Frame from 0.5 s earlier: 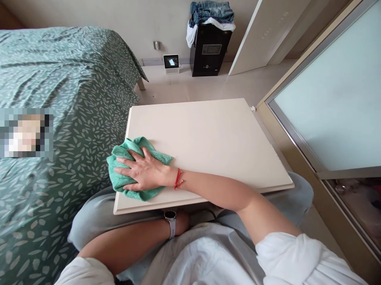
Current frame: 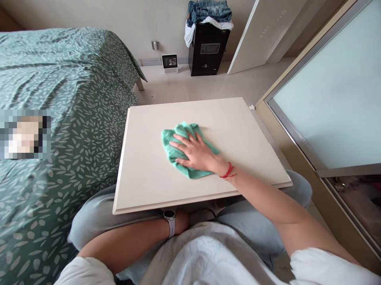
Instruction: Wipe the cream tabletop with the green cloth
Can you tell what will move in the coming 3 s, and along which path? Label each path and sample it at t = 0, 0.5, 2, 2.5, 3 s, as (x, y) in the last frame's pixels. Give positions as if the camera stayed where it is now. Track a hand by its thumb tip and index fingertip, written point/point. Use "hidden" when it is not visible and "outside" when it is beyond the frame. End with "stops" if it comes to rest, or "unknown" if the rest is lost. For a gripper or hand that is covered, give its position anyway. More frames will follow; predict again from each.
green cloth: (186, 149) (251, 143) (126, 186) (185, 178) (261, 161)
right hand: (175, 159)/(168, 143) (237, 141)/(236, 129) (116, 217)/(106, 198) (171, 200)/(165, 176) (248, 167)/(244, 150)

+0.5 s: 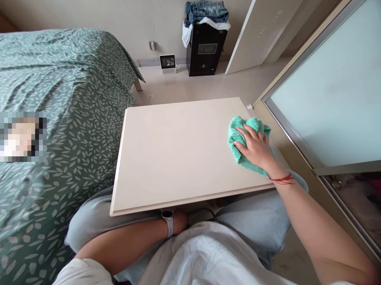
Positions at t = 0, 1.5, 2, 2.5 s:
green cloth: (249, 143) (124, 187) (183, 178) (259, 161)
right hand: (234, 141)/(233, 129) (114, 218)/(104, 199) (170, 201)/(163, 176) (246, 166)/(241, 150)

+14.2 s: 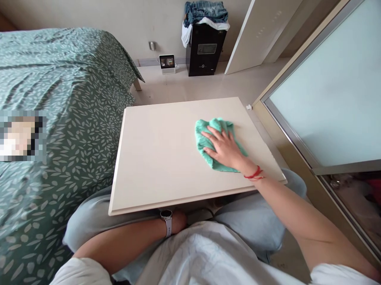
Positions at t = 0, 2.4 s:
green cloth: (217, 142) (212, 173)
right hand: (203, 147)/(200, 133) (201, 196)/(193, 173)

